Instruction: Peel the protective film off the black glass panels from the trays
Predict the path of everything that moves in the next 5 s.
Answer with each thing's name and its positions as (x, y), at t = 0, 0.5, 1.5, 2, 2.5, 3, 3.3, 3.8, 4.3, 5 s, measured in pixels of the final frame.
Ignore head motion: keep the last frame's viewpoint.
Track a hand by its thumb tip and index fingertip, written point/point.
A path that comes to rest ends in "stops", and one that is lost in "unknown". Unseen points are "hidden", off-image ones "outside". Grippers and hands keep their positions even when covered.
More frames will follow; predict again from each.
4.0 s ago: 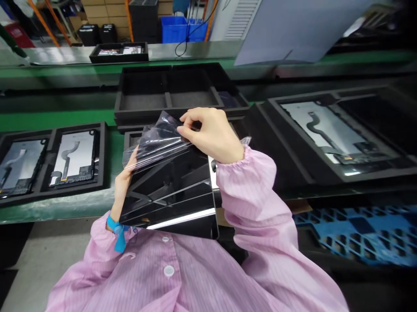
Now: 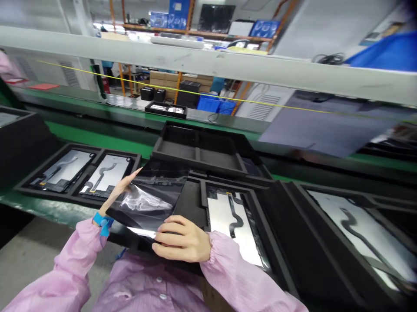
black glass panel with clear film: (149, 199) (45, 177) (10, 114) (109, 167) (107, 170) stops
black two-compartment foam tray: (199, 149) (190, 155) (78, 171) (83, 168) stops
left hand: (141, 174)/(137, 167) (34, 187)/(15, 170) (27, 149)/outside (104, 156)/(102, 153) (127, 198)/(136, 181) (124, 196)/(132, 183) (124, 195)/(131, 183) (122, 197)/(127, 186) (110, 207)/(108, 204) (113, 207)/(111, 205)
right hand: (153, 251)/(154, 251) (202, 165)/(198, 165) (86, 210)/(85, 197) (212, 193)/(208, 194) (206, 195)/(208, 189) (209, 191)/(207, 187) (209, 191)/(207, 186) (210, 190)/(207, 188) (208, 191)/(207, 190) (209, 193)/(208, 193)

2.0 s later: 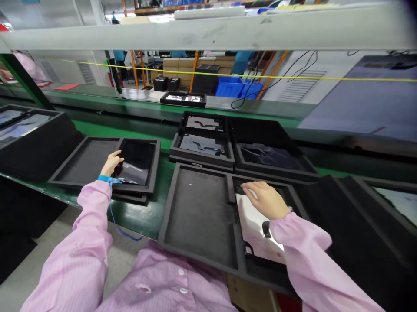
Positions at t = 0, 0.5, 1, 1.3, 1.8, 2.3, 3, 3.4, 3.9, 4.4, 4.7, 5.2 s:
black glass panel with clear film: (262, 227) (262, 227) (262, 227) (262, 227) (262, 227) (262, 227) (262, 227) (279, 227) (291, 219) (238, 221) (233, 226) (234, 219)
left hand: (126, 151)/(124, 148) (150, 192)/(157, 175) (148, 190)/(154, 177) (147, 189)/(153, 177) (145, 191)/(149, 180) (135, 201)/(132, 198) (138, 201)/(136, 199) (134, 205)/(130, 204) (145, 206)/(150, 208) (207, 210)/(195, 181) (210, 229)/(199, 190) (205, 211)/(198, 192)
right hand: (243, 188)/(237, 189) (234, 190)/(235, 184) (236, 186)/(233, 181) (237, 186)/(234, 180) (238, 185)/(234, 182) (235, 186)/(233, 184) (237, 187)/(236, 188) (253, 183)/(250, 184) (245, 181)/(248, 184) (226, 264)/(223, 269) (269, 180)/(263, 181) (273, 175)/(265, 171)

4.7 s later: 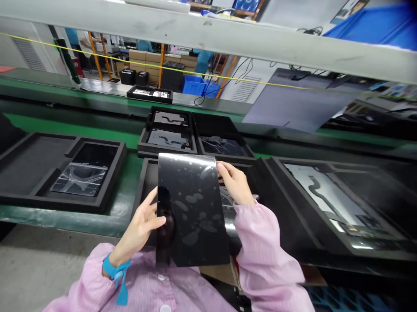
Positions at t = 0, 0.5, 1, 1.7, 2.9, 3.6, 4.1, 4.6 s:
black glass panel with clear film: (191, 211) (190, 204) (207, 228) (197, 216) (194, 210) (198, 213) (184, 208) (170, 205)
left hand: (170, 217)/(163, 183) (166, 202)/(162, 186) (185, 221)/(169, 181) (172, 217)/(161, 179) (158, 183)/(157, 168) (165, 182)/(163, 169) (160, 185)/(164, 176) (155, 186)/(159, 175)
right hand: (217, 167)/(215, 169) (219, 163)/(214, 160) (275, 228)/(266, 241) (237, 257)/(229, 269) (213, 169)/(220, 181) (216, 170)/(219, 178) (201, 167)/(207, 178) (186, 166)/(191, 176)

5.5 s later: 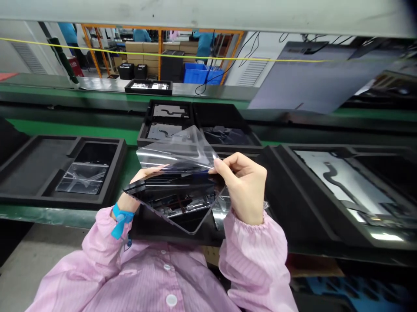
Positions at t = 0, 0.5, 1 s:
black glass panel with clear film: (177, 192) (181, 190) (187, 185)
right hand: (213, 159)/(217, 173) (216, 161)/(222, 175) (223, 161)/(225, 171)

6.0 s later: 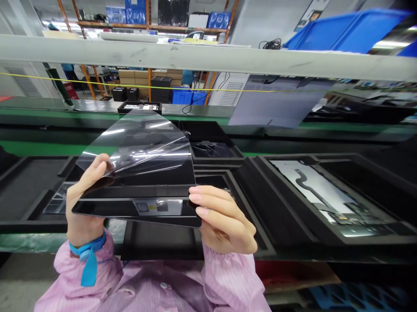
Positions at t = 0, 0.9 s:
left hand: (125, 182)/(109, 161) (114, 178)/(111, 156)
right hand: (199, 213)/(194, 216) (203, 217)/(201, 224)

